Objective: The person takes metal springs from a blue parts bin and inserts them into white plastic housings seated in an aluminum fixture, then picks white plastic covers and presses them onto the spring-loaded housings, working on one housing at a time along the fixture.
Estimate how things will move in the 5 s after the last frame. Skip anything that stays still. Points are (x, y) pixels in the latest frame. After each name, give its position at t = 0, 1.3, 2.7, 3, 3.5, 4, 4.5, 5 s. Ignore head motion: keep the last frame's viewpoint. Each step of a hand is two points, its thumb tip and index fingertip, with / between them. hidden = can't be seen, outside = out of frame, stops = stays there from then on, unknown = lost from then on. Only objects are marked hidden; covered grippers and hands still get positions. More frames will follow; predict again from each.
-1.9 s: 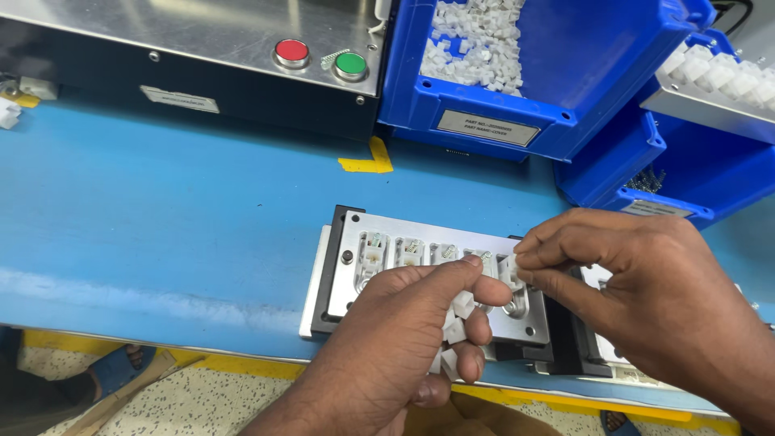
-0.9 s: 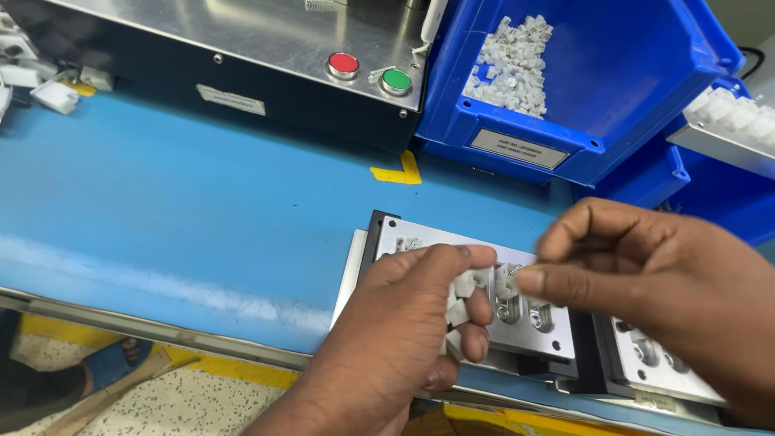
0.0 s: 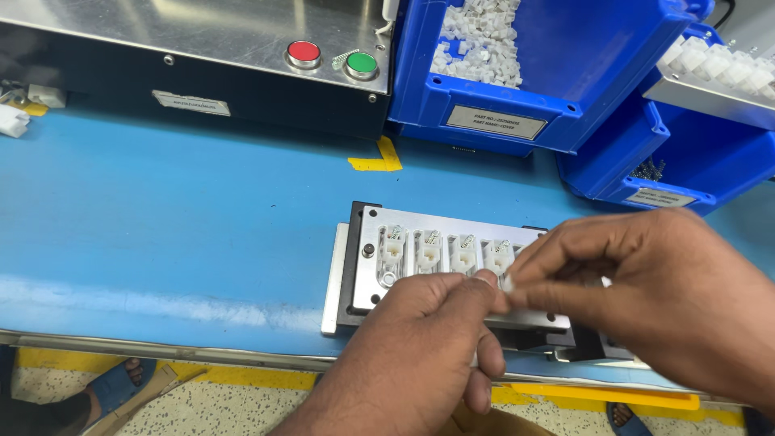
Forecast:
handful of white plastic covers: hidden hidden hidden (432, 328) (436, 321) (444, 311) (457, 325) (440, 306)
white plastic cover: (507, 283) hidden (499, 255) stops
white plastic cover: hidden hidden (489, 317) (483, 249) (469, 243) (475, 240) (472, 242) (469, 246)
left hand: (481, 286)/(497, 328) (436, 219)/(470, 248) (485, 294)/(477, 348) (459, 275)/(472, 301) (451, 275)/(473, 293) (438, 250)/(468, 279) (445, 212)/(451, 207) (443, 224)/(483, 256)
right hand: (536, 299)/(540, 295) (483, 256)/(495, 244) (509, 333)/(513, 319) (510, 268)/(501, 257) (473, 257)/(469, 243) (475, 237)/(489, 221) (467, 277)/(459, 238) (492, 240)/(487, 225)

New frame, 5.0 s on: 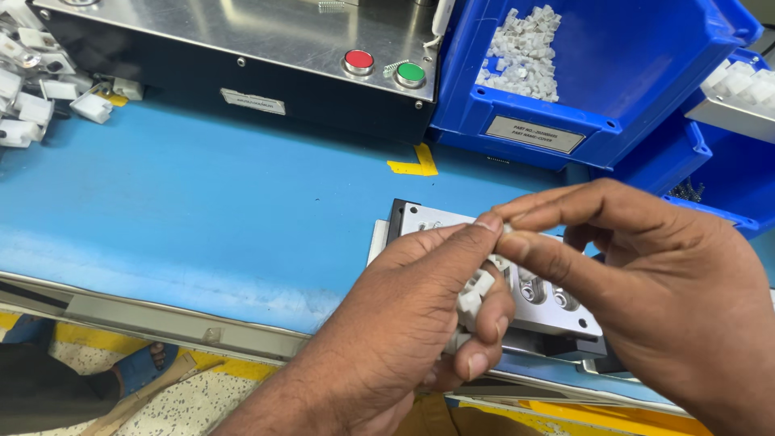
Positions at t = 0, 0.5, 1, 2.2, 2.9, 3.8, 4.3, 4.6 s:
handful of white plastic covers: (472, 303) (479, 338) (469, 325) (449, 300) hidden (437, 327) (432, 322) (427, 317)
white plastic cover: (505, 228) (512, 252) (490, 223) (466, 243) stops
white plastic cover: hidden hidden hidden hidden (466, 261) (444, 209) (440, 225) (439, 230)
left hand: (481, 223)/(516, 259) (492, 252)/(537, 311) (476, 263)/(511, 301) (433, 234)/(473, 251) (446, 211)/(480, 236) (433, 262)/(459, 275) (428, 258)/(452, 266) (421, 254)/(448, 271)
right hand: (527, 244)/(522, 230) (541, 263)/(533, 257) (510, 236)/(511, 233) (486, 233)/(501, 223) (480, 281)/(458, 265) (454, 218)/(459, 213) (448, 226)/(455, 216) (451, 218)/(448, 210)

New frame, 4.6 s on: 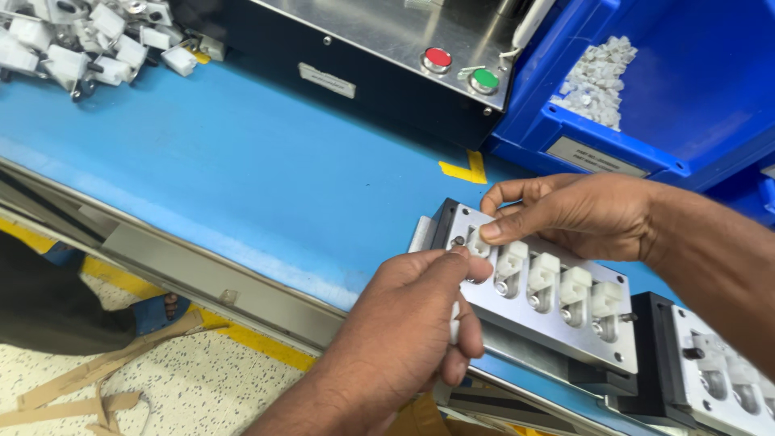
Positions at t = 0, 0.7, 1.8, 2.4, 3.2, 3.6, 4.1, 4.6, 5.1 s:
handful of white plastic covers: (455, 322) (550, 328) outside (706, 407) (700, 384) (742, 401) outside outside outside
white plastic cover: hidden (561, 261) (724, 354) (725, 369) (759, 373) hidden hidden hidden hidden
white plastic cover: hidden hidden hidden hidden (720, 360) (754, 348) outside (735, 390) (723, 355)
left hand: (463, 259)/(483, 282) (555, 220)/(577, 295) (692, 401)/(723, 412) (740, 366)/(739, 360) (727, 329)/(735, 349) (773, 341)/(770, 352) outside outside outside
right hand: (493, 230)/(489, 222) (592, 290)/(567, 284) (758, 368)/(747, 355) (747, 370)/(750, 361) (772, 367)/outside (765, 372)/(762, 343) outside/(774, 368) (767, 417)/(746, 400) (746, 365)/(738, 348)

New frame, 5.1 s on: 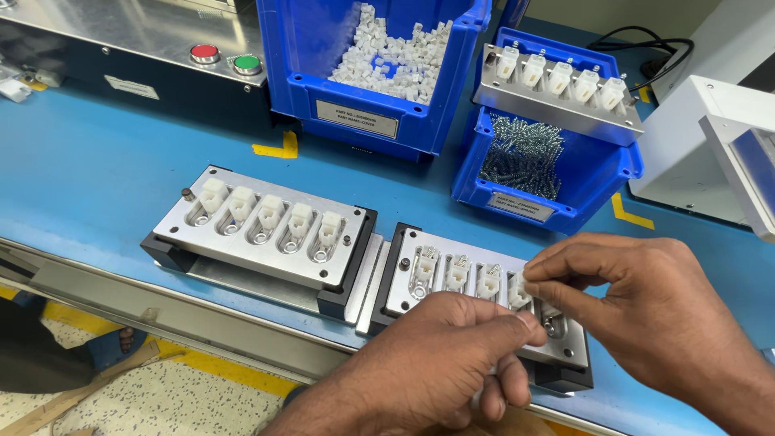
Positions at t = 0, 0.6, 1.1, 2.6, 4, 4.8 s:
handful of white plastic covers: (480, 390) (487, 357) hidden (378, 300) (407, 283) (411, 332)
left hand: (531, 335)/(533, 360) (509, 300)/(529, 342) (500, 272)/(516, 326) (367, 246)/(397, 241) (419, 220)/(441, 234) (417, 263)/(456, 282)
right hand: (536, 289)/(537, 276) (527, 282)/(527, 270) (526, 299)/(531, 245) (505, 280)/(503, 270) (519, 231)/(514, 227) (499, 264)/(494, 255)

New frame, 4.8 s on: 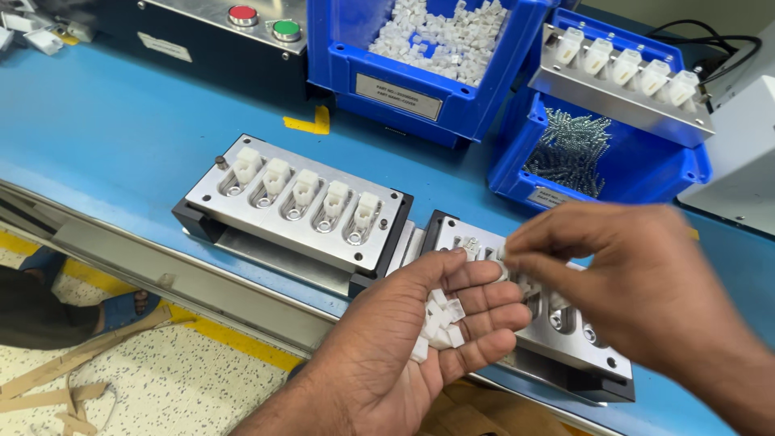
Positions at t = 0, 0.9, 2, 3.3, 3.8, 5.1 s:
handful of white plastic covers: (438, 325) (434, 317) (438, 332) (433, 327) (434, 330) outside
white plastic cover: hidden hidden (490, 280) (467, 250) (467, 253) (516, 270)
left hand: (451, 254)/(489, 278) (430, 253)/(480, 272) (462, 264)/(490, 287) (446, 259)/(485, 289) (451, 264)/(488, 292) outside
right hand: (533, 263)/(527, 253) (509, 254)/(523, 254) (496, 296)/(511, 287) (477, 240)/(489, 243) (476, 245)/(478, 244) outside

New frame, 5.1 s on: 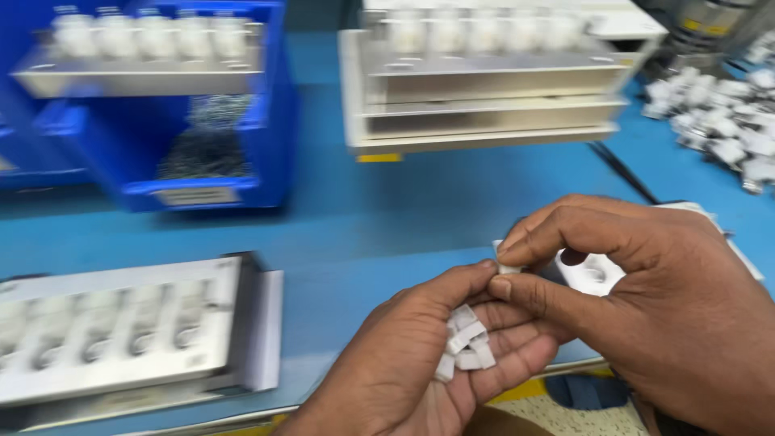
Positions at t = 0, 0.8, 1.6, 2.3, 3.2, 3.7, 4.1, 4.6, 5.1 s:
handful of white plastic covers: (465, 344) (643, 346) (629, 343) (633, 327) (632, 302) (628, 319) (607, 319) (601, 319) (598, 315)
white plastic cover: (506, 263) (662, 282) (628, 218) (633, 225) hidden hidden hidden (648, 228) hidden
white plastic cover: hidden hidden hidden hidden (649, 267) (628, 235) (618, 230) stops
left hand: (481, 257)/(525, 282) (681, 274)/(684, 298) (630, 285)/(640, 285) (625, 278)/(652, 273) (632, 245)/(668, 251) (626, 247)/(656, 266) (606, 255)/(638, 272) (601, 265)/(624, 270) (574, 237)/(636, 263)
right hand: (519, 289)/(518, 274) (684, 291)/(673, 265) (651, 220)/(648, 216) (631, 228)/(605, 210) (663, 285)/(650, 262) (659, 245)/(648, 236) (642, 231)/(635, 224) (621, 228)/(600, 211) (629, 236)/(609, 195)

